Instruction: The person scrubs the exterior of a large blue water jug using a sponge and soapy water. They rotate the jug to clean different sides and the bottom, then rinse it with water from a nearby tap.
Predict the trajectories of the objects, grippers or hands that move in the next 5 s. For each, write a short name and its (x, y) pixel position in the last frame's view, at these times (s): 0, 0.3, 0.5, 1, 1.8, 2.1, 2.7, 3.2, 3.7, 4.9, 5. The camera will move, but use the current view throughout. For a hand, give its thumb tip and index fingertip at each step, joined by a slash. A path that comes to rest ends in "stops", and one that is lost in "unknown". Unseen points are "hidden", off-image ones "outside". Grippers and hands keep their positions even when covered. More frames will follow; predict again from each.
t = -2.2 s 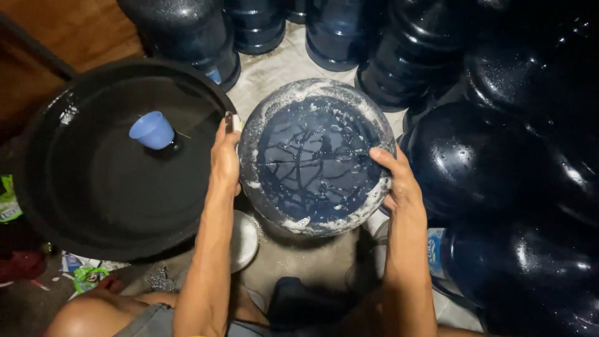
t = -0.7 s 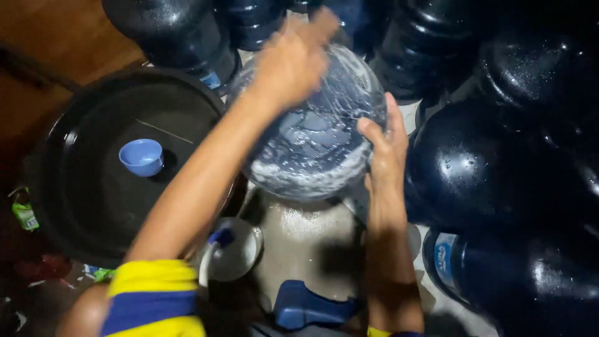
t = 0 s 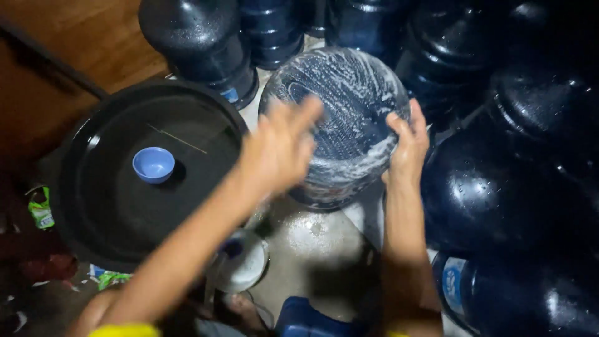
large blue water jug with red label: (333, 126) (333, 123) (334, 122) (326, 126) (302, 135) (305, 143) (340, 127) (322, 129) (319, 125) (329, 120) (328, 119)
hand scrub brush: (301, 126) (267, 64) (297, 143) (260, 61) (382, 90) (328, 68) (268, 90) (262, 97) (260, 88) (254, 119) (289, 169)
left hand: (307, 132)/(316, 93) (277, 88)/(272, 54) (296, 134)/(284, 92) (285, 78)/(265, 49) (364, 97)/(369, 71) (320, 76)/(328, 50) (277, 101)/(266, 67) (271, 113)/(257, 69) (281, 106)/(272, 65) (272, 131)/(235, 104) (290, 152)/(258, 123)
right hand: (392, 114)/(415, 98) (390, 113)/(413, 94) (394, 110)/(415, 91) (380, 125)/(401, 103) (360, 135)/(388, 110) (363, 137)/(385, 113) (400, 121)/(415, 101) (373, 130)/(404, 122) (362, 95)/(380, 80) (378, 100)/(409, 88) (379, 101)/(409, 88)

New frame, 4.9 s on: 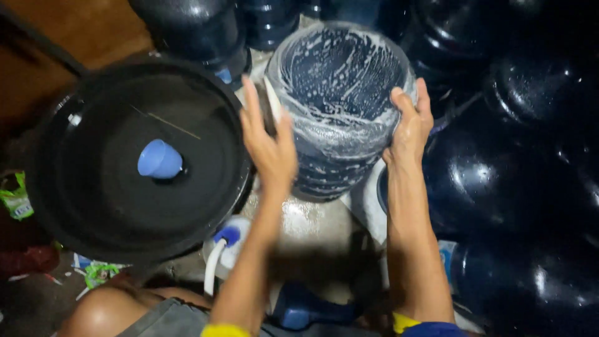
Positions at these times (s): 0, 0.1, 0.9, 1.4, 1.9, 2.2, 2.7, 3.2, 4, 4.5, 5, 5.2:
large blue water jug with red label: (339, 108) (337, 107) (341, 113) (324, 100) (333, 121) (315, 125) (301, 130) (316, 125) (333, 110) (336, 115) (329, 112) (329, 110)
hand scrub brush: (270, 105) (306, 158) (285, 88) (368, 140) (329, 82) (357, 75) (388, 83) (363, 73) (311, 95) (298, 126) (254, 84) (282, 125)
left hand: (288, 118)/(251, 88) (307, 140)/(275, 109) (306, 112)/(298, 63) (342, 141)/(344, 87) (347, 110)/(345, 71) (354, 80)/(360, 40) (373, 82)/(390, 52) (349, 80)/(373, 47) (320, 123)/(334, 89) (305, 130)/(284, 92) (284, 105)/(259, 66) (290, 126)/(262, 95)
right hand: (391, 88)/(420, 77) (393, 89)/(420, 77) (388, 103)/(414, 86) (382, 97)/(410, 83) (393, 114)/(415, 95) (376, 120)/(397, 92) (361, 120)/(383, 94) (377, 116)/(394, 90) (393, 91)/(416, 76) (392, 114)/(415, 98) (384, 86)/(397, 70) (382, 86)/(400, 72)

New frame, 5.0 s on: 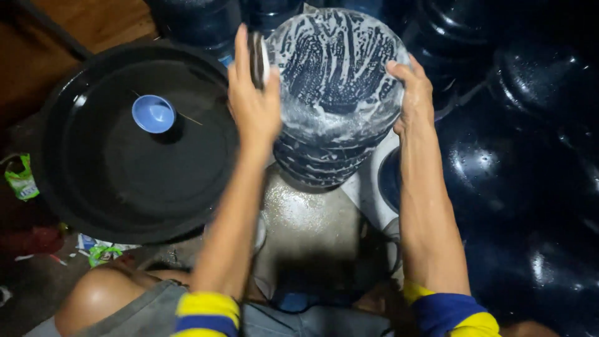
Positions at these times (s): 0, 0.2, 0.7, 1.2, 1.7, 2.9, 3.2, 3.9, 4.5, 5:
large blue water jug with red label: (332, 95) (332, 94) (331, 93) (320, 92) (331, 140) (339, 153) (329, 164) (327, 185) stops
hand scrub brush: (258, 61) (286, 104) (273, 116) (294, 145) (245, 163) (258, 166) (258, 169) (263, 178) (313, 117) (307, 180)
left hand: (288, 83)/(263, 42) (294, 104)/(266, 72) (289, 118)/(245, 96) (309, 140)/(258, 122) (251, 153)/(234, 139) (261, 165)/(251, 139) (268, 165)/(256, 149) (267, 170)/(249, 152) (320, 131)/(313, 111) (318, 183)/(305, 154)
right hand: (389, 68)/(401, 54) (386, 67)/(405, 55) (384, 80)/(411, 69) (368, 90)/(403, 79) (408, 146)/(404, 139) (415, 156)/(393, 145) (407, 156)/(389, 150) (370, 176)/(358, 137) (326, 170)/(340, 155) (324, 156)/(338, 145)

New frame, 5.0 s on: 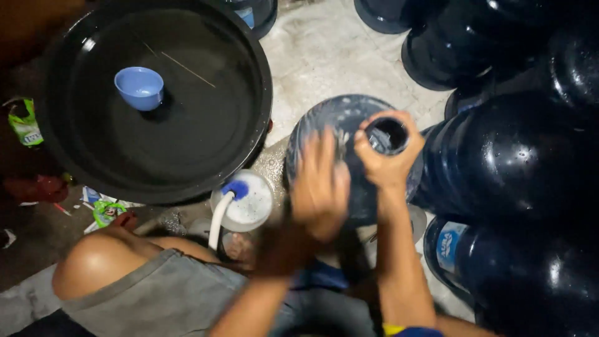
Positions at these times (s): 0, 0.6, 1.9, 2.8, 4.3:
large blue water jug with red label: (351, 161) (348, 152) (345, 150) (345, 147) (345, 141)
hand scrub brush: (328, 154) (300, 146) (306, 173) (290, 142) (323, 183)
left hand: (339, 160)/(329, 126) (313, 161)/(292, 131) (316, 166)/(304, 137) (301, 149)/(286, 126) (328, 182)/(325, 152)
right hand: (351, 130)/(368, 119) (354, 133)/(369, 117) (358, 120)/(374, 105) (354, 123)/(369, 109) (348, 117)/(370, 101)

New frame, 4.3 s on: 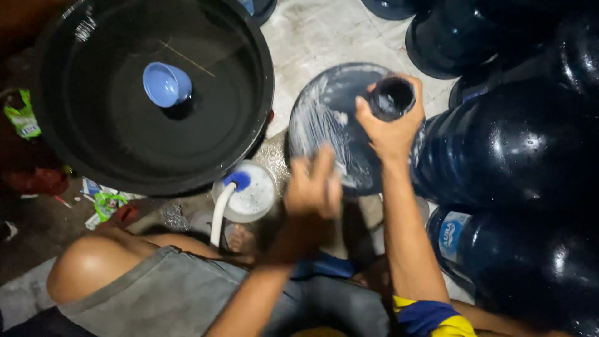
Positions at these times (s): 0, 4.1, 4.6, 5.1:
large blue water jug with red label: (351, 129) hidden (358, 71) (355, 72)
hand scrub brush: (328, 173) (304, 187) (304, 187) (295, 189)
left hand: (333, 171)/(329, 141) (257, 173)/(259, 192) (337, 135)/(310, 125) (303, 190)/(286, 178)

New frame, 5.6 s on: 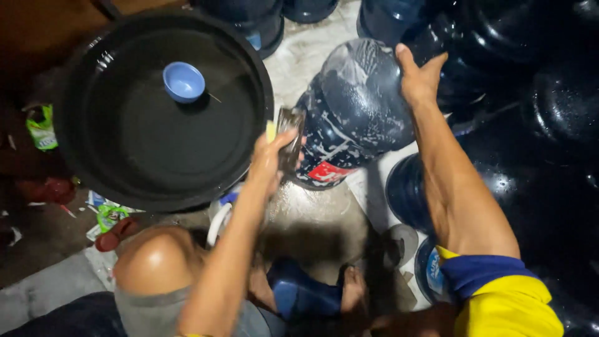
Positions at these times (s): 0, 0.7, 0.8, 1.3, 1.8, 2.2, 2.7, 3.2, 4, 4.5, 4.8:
large blue water jug with red label: (354, 112) (346, 126) (350, 130) (353, 147) (353, 160) (351, 168) (360, 161) (354, 148) (361, 132) (362, 155) (348, 182)
hand scrub brush: (289, 136) (290, 143) (303, 139) (322, 93) (331, 109) (312, 126) (310, 126) (296, 142) (298, 169) (289, 173) (289, 138)
left hand: (283, 130)/(296, 132) (306, 141)/(292, 136) (316, 141)/(291, 126) (329, 110)/(325, 88) (340, 120)/(344, 110) (315, 128)/(307, 106) (303, 127)/(303, 111) (294, 142)/(295, 128) (305, 174)/(293, 160) (293, 181)/(280, 164) (292, 148)/(293, 136)
right hand: (399, 46)/(448, 53) (405, 92)/(431, 93) (410, 98)/(430, 95) (429, 152)/(439, 138) (446, 158)/(452, 145) (451, 170)/(453, 155) (460, 154)/(462, 145) (449, 118)/(450, 113) (471, 82)/(470, 82) (457, 118)/(457, 106) (444, 182)/(438, 159)

